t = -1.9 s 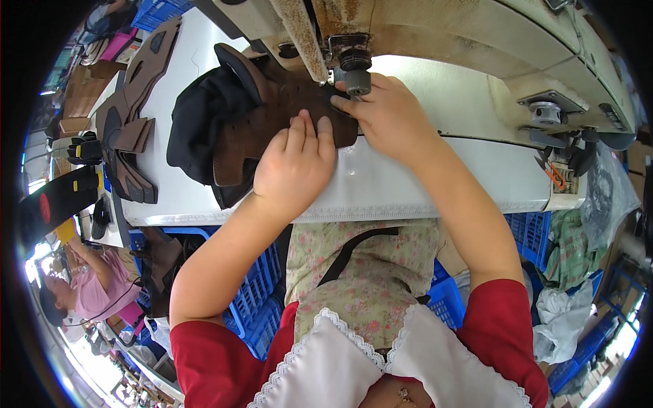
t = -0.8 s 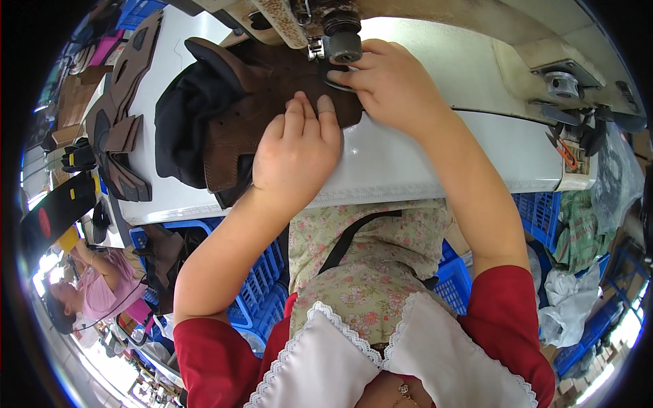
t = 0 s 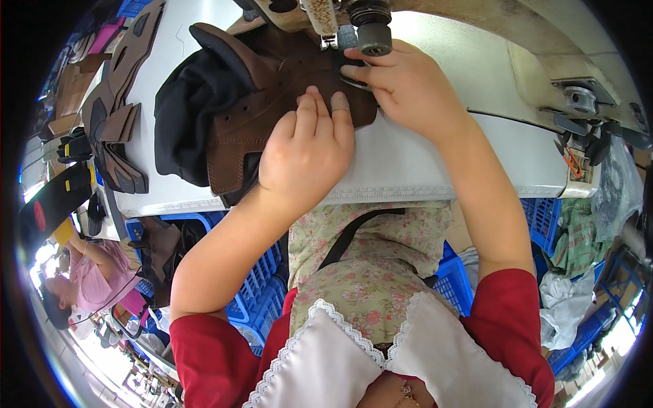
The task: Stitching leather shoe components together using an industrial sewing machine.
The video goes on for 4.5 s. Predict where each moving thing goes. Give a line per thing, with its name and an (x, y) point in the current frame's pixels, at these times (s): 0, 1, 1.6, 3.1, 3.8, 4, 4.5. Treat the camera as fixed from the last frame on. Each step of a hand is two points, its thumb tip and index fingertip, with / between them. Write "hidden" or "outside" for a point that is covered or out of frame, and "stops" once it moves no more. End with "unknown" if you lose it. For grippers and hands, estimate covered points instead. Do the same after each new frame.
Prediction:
brown leather shoe upper with black lining: (260, 100) (261, 94) (261, 80) (254, 54) (244, 38) (247, 26) (243, 18)
left hand: (324, 126)/(335, 95) (328, 122)/(333, 94) (325, 112)/(334, 81) (310, 93)/(323, 75) (295, 85)/(316, 65) (285, 77)/(313, 59) (284, 67)/(314, 56)
right hand: (374, 82)/(352, 69) (375, 74)/(351, 66) (381, 69)/(354, 58) (385, 62)/(359, 52) (388, 52)/(345, 41) (381, 55)/(349, 44) (389, 55)/(350, 42)

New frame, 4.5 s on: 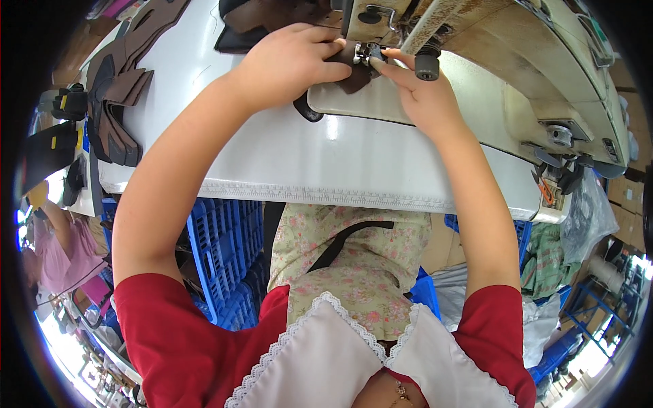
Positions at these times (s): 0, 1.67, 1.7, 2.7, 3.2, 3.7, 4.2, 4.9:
brown leather shoe upper with black lining: (288, 14) (337, 66) (337, 68) (342, 61) (343, 63) (271, 1) outside outside
left hand: (312, 70)/(344, 67) (316, 67)/(333, 64) (317, 67)/(335, 64) (324, 64)/(327, 59) (327, 62)/(334, 60) (320, 57)/(335, 58) (319, 54)/(340, 52) (319, 49)/(333, 52)
right hand: (404, 80)/(375, 62) (396, 79)/(373, 61) (397, 79)/(373, 60) (391, 81)/(373, 63) stops

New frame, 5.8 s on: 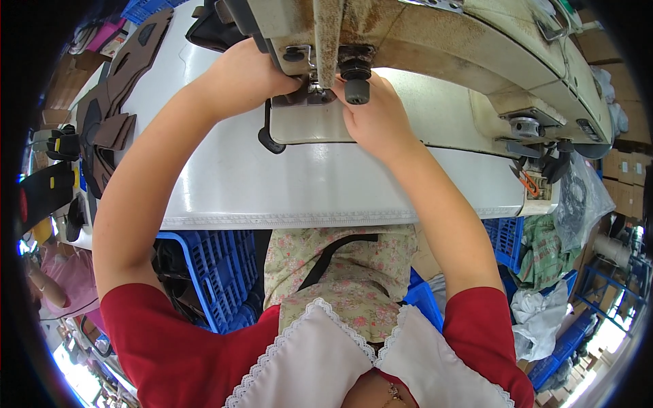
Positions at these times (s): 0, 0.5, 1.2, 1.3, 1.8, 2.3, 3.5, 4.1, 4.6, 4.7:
brown leather shoe upper with black lining: (219, 31) (217, 32) (215, 34) (214, 34) (211, 35) (209, 37) (217, 39) (219, 70) (230, 62) (229, 60)
orange-handled thread snips: (527, 182) (527, 182) (527, 182) (527, 182) (527, 182) (527, 182) (520, 173) (476, 189) (295, 167) (288, 147)
gray sewing machine handwheel: hidden hidden hidden hidden (618, 149) (596, 124) (604, 138) stops
left hand: (280, 87)/(292, 82) (280, 89)/(294, 82) (283, 89)/(295, 83) (283, 89)/(295, 82) (297, 83)/(304, 65) (287, 82)/(293, 66) (273, 74)/(295, 70) (266, 114)/(279, 91) (284, 113)/(288, 90) (286, 111)/(288, 90)
right hand: (346, 101)/(341, 94) (343, 102)/(341, 95) (345, 103)/(336, 91) (344, 103)/(340, 94) (515, 146)/(511, 133) (596, 133)/(599, 129) (518, 180)/(519, 171) (470, 191)/(465, 183) (271, 145)/(298, 98) (272, 118)/(320, 59)

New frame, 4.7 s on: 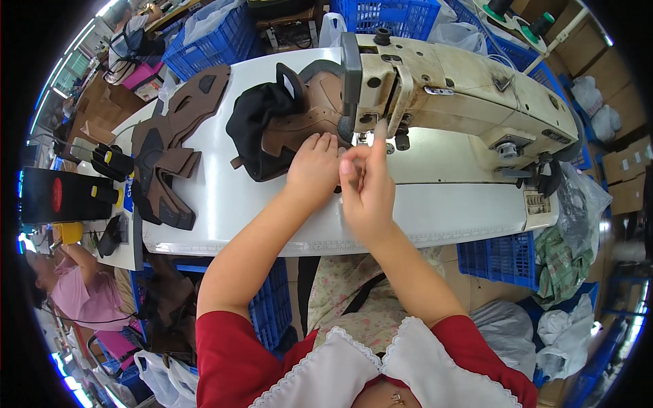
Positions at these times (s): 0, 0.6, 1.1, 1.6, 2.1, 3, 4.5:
brown leather shoe upper with black lining: (292, 120) (296, 121) (259, 135) (253, 145) (251, 144) (216, 186) (231, 203)
orange-handled thread snips: (360, 178) (385, 176) (414, 198) (330, 167) (323, 163) (342, 209) (334, 219)
left hand: (337, 165)/(337, 148) (339, 165)/(339, 149) (286, 180)/(296, 161) (282, 190)/(291, 170) (280, 188)/(292, 169) (168, 260)/(154, 229) (174, 287)/(154, 243)
right hand: (344, 162)/(373, 124) (385, 152)/(383, 115) (385, 196)/(383, 165) (341, 172)/(331, 153) (333, 169)/(328, 162) (343, 222)/(332, 201) (337, 226)/(321, 216)

